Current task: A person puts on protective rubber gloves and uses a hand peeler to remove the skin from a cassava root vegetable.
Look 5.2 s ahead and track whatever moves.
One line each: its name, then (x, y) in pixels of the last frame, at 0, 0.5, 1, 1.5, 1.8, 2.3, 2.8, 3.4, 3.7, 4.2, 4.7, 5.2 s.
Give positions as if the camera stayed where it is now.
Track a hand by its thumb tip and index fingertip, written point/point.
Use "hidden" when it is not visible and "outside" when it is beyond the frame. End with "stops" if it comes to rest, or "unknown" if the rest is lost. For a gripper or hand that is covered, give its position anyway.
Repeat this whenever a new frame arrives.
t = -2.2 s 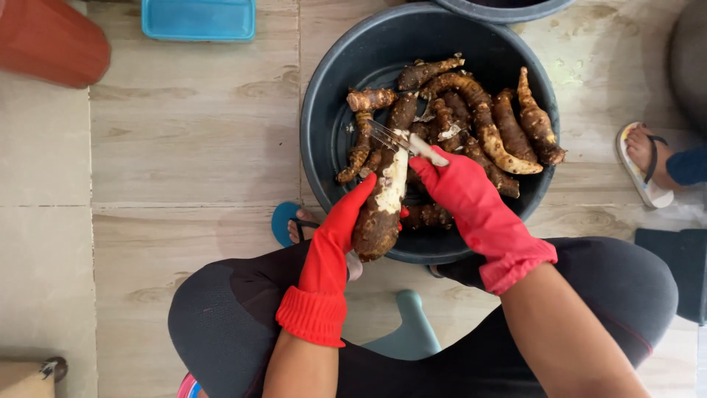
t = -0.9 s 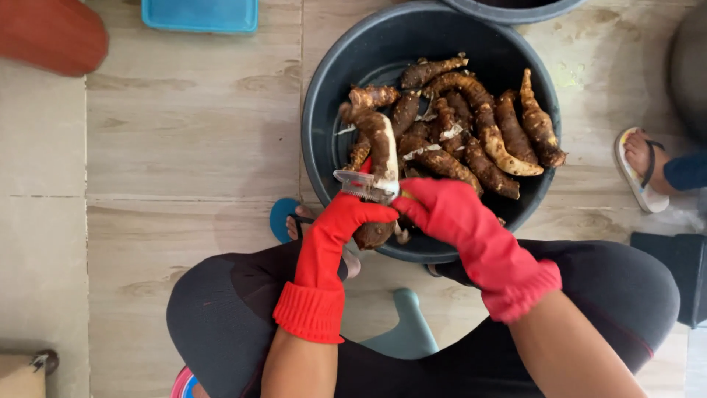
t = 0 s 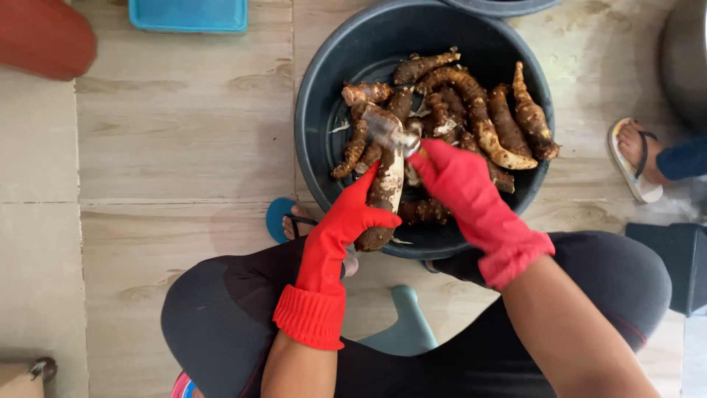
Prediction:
large curved cassava root: (387, 177) (378, 151) (367, 154) (381, 147) (392, 166) (415, 166) (409, 162) (393, 158) (390, 154) (363, 139) (393, 150) (382, 151)
metal peeler with yellow handle: (407, 143) (403, 152) (379, 184) (383, 186) (414, 142) (453, 120) (433, 125) (415, 132) (435, 119) (394, 175) (433, 124) (406, 142)
left hand: (408, 218)/(384, 161) (393, 189)/(373, 136) (387, 199)/(376, 162) (393, 207)/(387, 174) (403, 217)/(394, 171) (405, 240)/(401, 183) (395, 234)/(397, 180) (387, 205)/(384, 163) (385, 205)/(386, 158) (367, 182)/(360, 145) (388, 200)/(384, 154) (397, 208)/(378, 151)
right hand: (411, 155)/(419, 148) (408, 169)/(411, 169) (394, 196)/(392, 178) (396, 194)/(397, 174) (415, 159)/(424, 155) (451, 136)/(462, 139) (444, 131)/(447, 127) (414, 157)/(422, 145) (428, 146)/(438, 149) (403, 189)/(406, 176) (425, 149)/(429, 155) (408, 167)/(413, 161)

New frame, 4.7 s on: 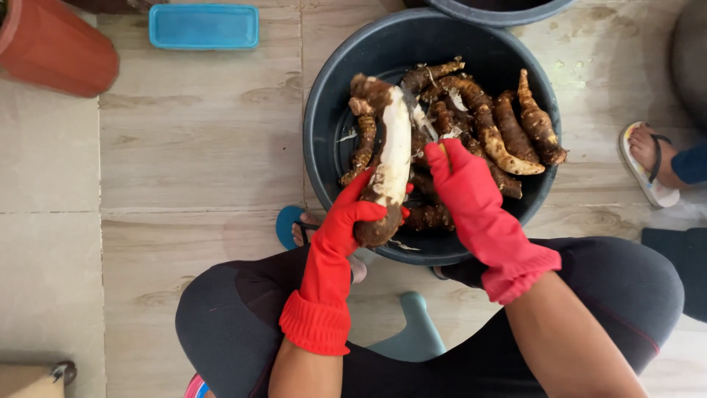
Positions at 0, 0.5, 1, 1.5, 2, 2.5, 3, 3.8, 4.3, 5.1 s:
large curved cassava root: (392, 158) (382, 160) (382, 140) (363, 141) (371, 139) (377, 144) (376, 132) (392, 163) (400, 176) (394, 182)
metal peeler with yellow handle: (431, 133) (405, 150) (383, 189) (390, 195) (406, 169) (418, 146) (396, 174) (419, 141) (412, 148) (411, 161)
left hand: (388, 207)/(384, 163) (398, 214)/(378, 160) (404, 218)/(377, 161) (384, 211)/(353, 154) (399, 207)/(367, 155) (393, 207)/(367, 151) (390, 214)/(365, 158) (397, 224)/(382, 172) (396, 237)/(386, 186) (391, 240)/(381, 195)
right hand: (424, 156)/(429, 162) (408, 175)/(413, 169) (393, 200)/(399, 186) (400, 209)/(413, 212) (408, 181)/(417, 186) (414, 163)/(427, 173) (395, 189)/(415, 188) (418, 161)/(434, 155) (421, 157)/(441, 155) (421, 174)/(438, 169)

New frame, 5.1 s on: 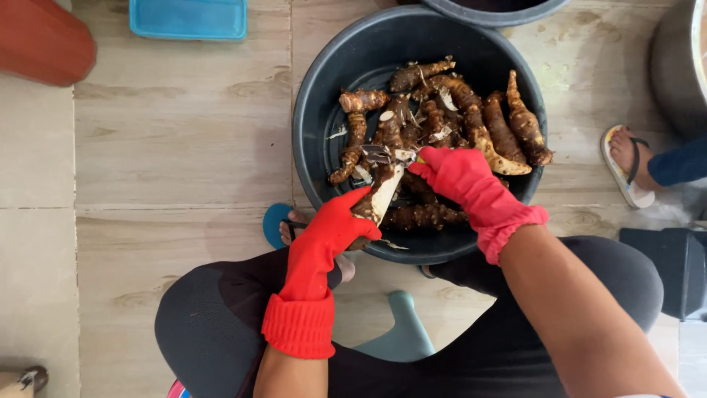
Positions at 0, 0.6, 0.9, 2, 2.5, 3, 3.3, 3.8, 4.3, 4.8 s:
large curved cassava root: (387, 177) (373, 169) (403, 167) (391, 177) (396, 163) (388, 167) (394, 163) (403, 165) (381, 167) (387, 171)
metal peeler with yellow handle: (403, 156) (444, 114) (440, 135) (403, 163) (444, 108) (405, 147) (413, 141) (447, 101) (421, 114) (403, 137)
left hand: (384, 235)/(373, 190) (367, 232)/(354, 185) (401, 246)/(388, 169) (366, 222)/(361, 210) (360, 218)/(357, 201) (371, 217)/(365, 193) (376, 221)/(366, 197) (375, 234)/(380, 214) (380, 239)/(385, 219) (374, 231)/(384, 218)
right hand: (413, 169)/(430, 165) (449, 127)/(454, 137) (406, 143)/(415, 159) (414, 180)/(424, 166) (434, 140)/(446, 127) (419, 150)/(428, 138) (427, 144)/(435, 133) (446, 125)/(453, 107) (420, 141)/(427, 124) (422, 144)/(423, 127)

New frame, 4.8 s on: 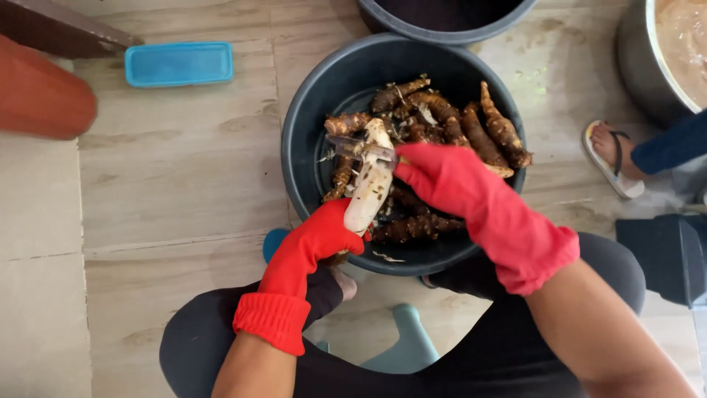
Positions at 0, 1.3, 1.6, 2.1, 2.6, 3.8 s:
large curved cassava root: (371, 188) (359, 189) (358, 192) (367, 186) (357, 188) (331, 169)
metal peeler with yellow handle: (382, 155) (409, 133) (392, 121) (423, 118) (376, 147) (352, 208)
left hand: (364, 246)/(373, 233) (370, 240)/(393, 187) (374, 241)/(392, 223) (379, 253)/(388, 238) (362, 216)/(386, 189) (319, 181)/(350, 186)
right hand: (400, 160)/(400, 144) (413, 143)/(411, 143) (403, 143)/(406, 135) (428, 136)/(431, 136) (388, 164)/(391, 150) (372, 220)/(373, 201)

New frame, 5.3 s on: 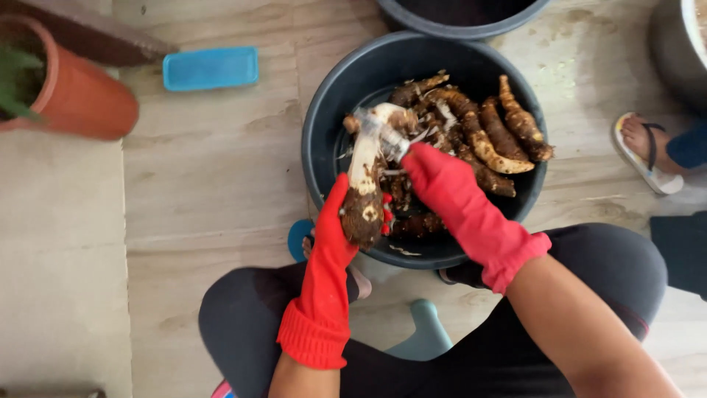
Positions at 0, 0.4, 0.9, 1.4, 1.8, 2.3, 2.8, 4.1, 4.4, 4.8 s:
large curved cassava root: (363, 171) (380, 174) (378, 173) (380, 173) (380, 172) (391, 173) (365, 152) (378, 165) (376, 156) (367, 153)
metal peeler with yellow handle: (397, 144) (437, 120) (410, 134) (438, 112) (455, 111) (462, 92) (388, 155) (456, 111) (438, 120) (416, 134)
left hand: (336, 176)/(380, 182) (352, 181)/(391, 195) (365, 199)/(389, 189) (372, 207)/(385, 186) (365, 208)/(390, 192) (410, 223)/(389, 189) (369, 186)/(375, 175) (365, 200)/(387, 193) (358, 188)/(401, 198) (399, 194)/(376, 175)
right hand: (401, 169)/(407, 160) (432, 138)/(441, 141) (418, 143)/(428, 142) (438, 132)/(447, 134) (454, 120)/(448, 134) (456, 109)/(457, 110) (403, 167)/(405, 154) (443, 126)/(454, 132) (432, 125)/(411, 124) (413, 140)/(398, 136)

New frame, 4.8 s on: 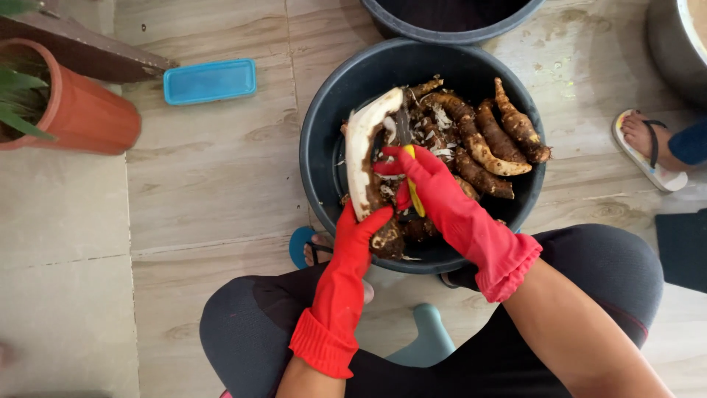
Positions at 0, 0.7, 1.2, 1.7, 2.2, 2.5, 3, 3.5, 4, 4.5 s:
large curved cassava root: (360, 164) (357, 170) (352, 171) (375, 176) (354, 170) (385, 184) (363, 170) (354, 161) (364, 168) (374, 173)
metal peeler with yellow handle: (407, 144) (389, 174) (385, 182) (404, 151) (387, 172) (412, 145) (408, 161) (391, 186) (391, 173) (408, 147)
left hand: (393, 203)/(370, 185) (364, 208)/(372, 186) (363, 202)/(370, 186) (368, 201)/(394, 205) (368, 198)/(372, 187) (386, 206)/(403, 211) (357, 191)/(380, 197) (349, 195)/(376, 195) (357, 195)/(385, 199) (360, 201)/(391, 196)
right hand: (403, 151)/(389, 146) (397, 191)/(403, 178) (393, 201)/(397, 188) (405, 173)/(415, 162) (394, 188)/(406, 180) (413, 165)/(428, 164) (403, 163)/(399, 173) (400, 200)/(399, 187) (393, 191)/(401, 180) (411, 167)/(422, 159)

